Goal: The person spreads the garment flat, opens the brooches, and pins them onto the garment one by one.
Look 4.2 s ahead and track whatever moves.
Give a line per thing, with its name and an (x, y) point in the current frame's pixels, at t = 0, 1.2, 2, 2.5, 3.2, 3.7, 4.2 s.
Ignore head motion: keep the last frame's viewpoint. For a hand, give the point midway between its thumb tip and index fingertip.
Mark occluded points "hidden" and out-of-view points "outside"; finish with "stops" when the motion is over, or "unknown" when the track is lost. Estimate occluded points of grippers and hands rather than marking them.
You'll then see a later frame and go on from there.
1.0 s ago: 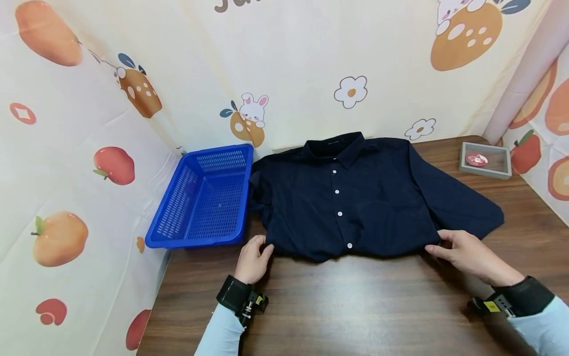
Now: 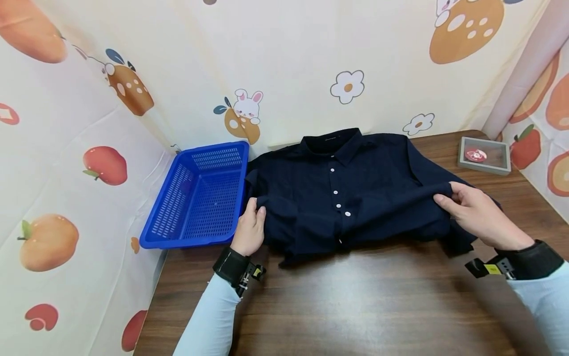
navy button-up shirt: (342, 206) (342, 223) (343, 225) (344, 226) (345, 229) (346, 235) (346, 244)
left hand: (262, 207) (276, 251) (274, 249) (269, 274) (274, 276) (271, 268) (272, 294)
right hand: (446, 201) (432, 223) (433, 236) (453, 264) (451, 266) (458, 245) (444, 264)

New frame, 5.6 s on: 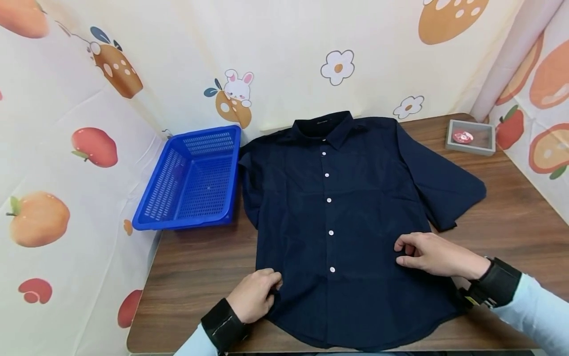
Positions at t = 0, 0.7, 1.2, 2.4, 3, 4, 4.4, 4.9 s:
left hand: (274, 297) (268, 300) (299, 318) (314, 282) (309, 203) (320, 203) (282, 199) (250, 213)
right hand: (398, 260) (399, 257) (400, 256) (398, 252) (364, 208) (323, 187) (321, 189) unknown

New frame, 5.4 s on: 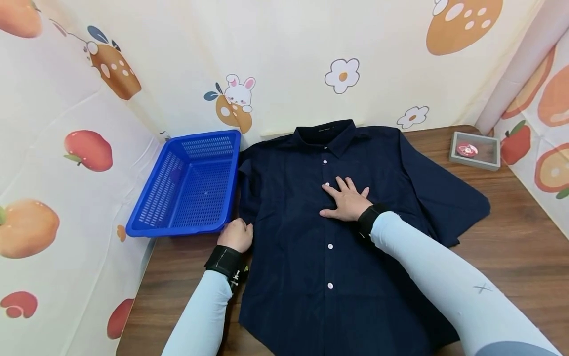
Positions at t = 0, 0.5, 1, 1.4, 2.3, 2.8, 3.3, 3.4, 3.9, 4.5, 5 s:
left hand: (248, 231) (250, 217) (248, 201) (249, 188) (298, 184) (315, 204) (315, 223) (315, 224) (314, 225) (313, 228) (298, 221)

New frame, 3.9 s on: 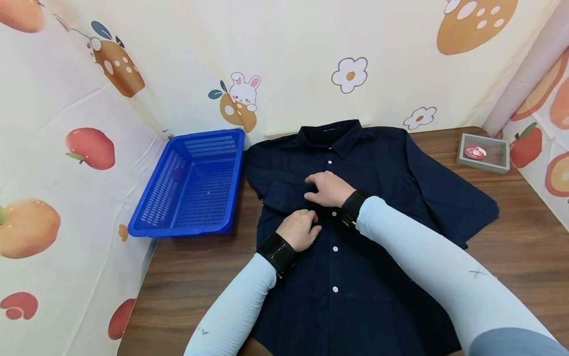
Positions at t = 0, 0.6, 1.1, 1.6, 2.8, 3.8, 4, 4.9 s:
left hand: (319, 227) (318, 230) (303, 223) (276, 193) (246, 195) (194, 134) (174, 127) (77, 158)
right hand: (306, 188) (298, 190) (294, 183) (294, 173) (300, 216) (345, 198) stops

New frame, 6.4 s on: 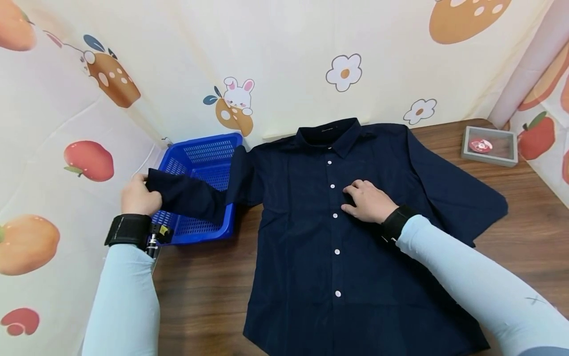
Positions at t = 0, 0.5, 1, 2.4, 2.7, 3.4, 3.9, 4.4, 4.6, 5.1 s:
left hand: (146, 184) (156, 198) (159, 198) (301, 190) stops
right hand: (345, 199) (345, 199) (345, 199) (369, 188) unknown

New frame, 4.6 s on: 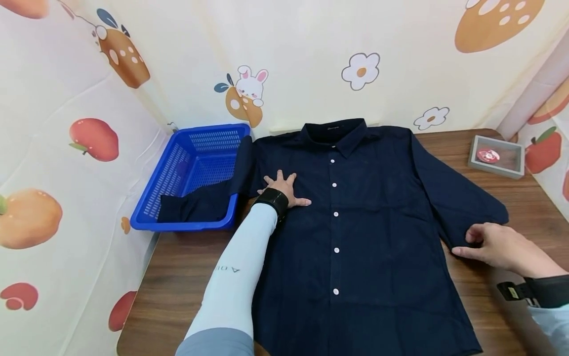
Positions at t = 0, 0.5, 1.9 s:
right hand: (466, 248) (474, 238) (483, 177)

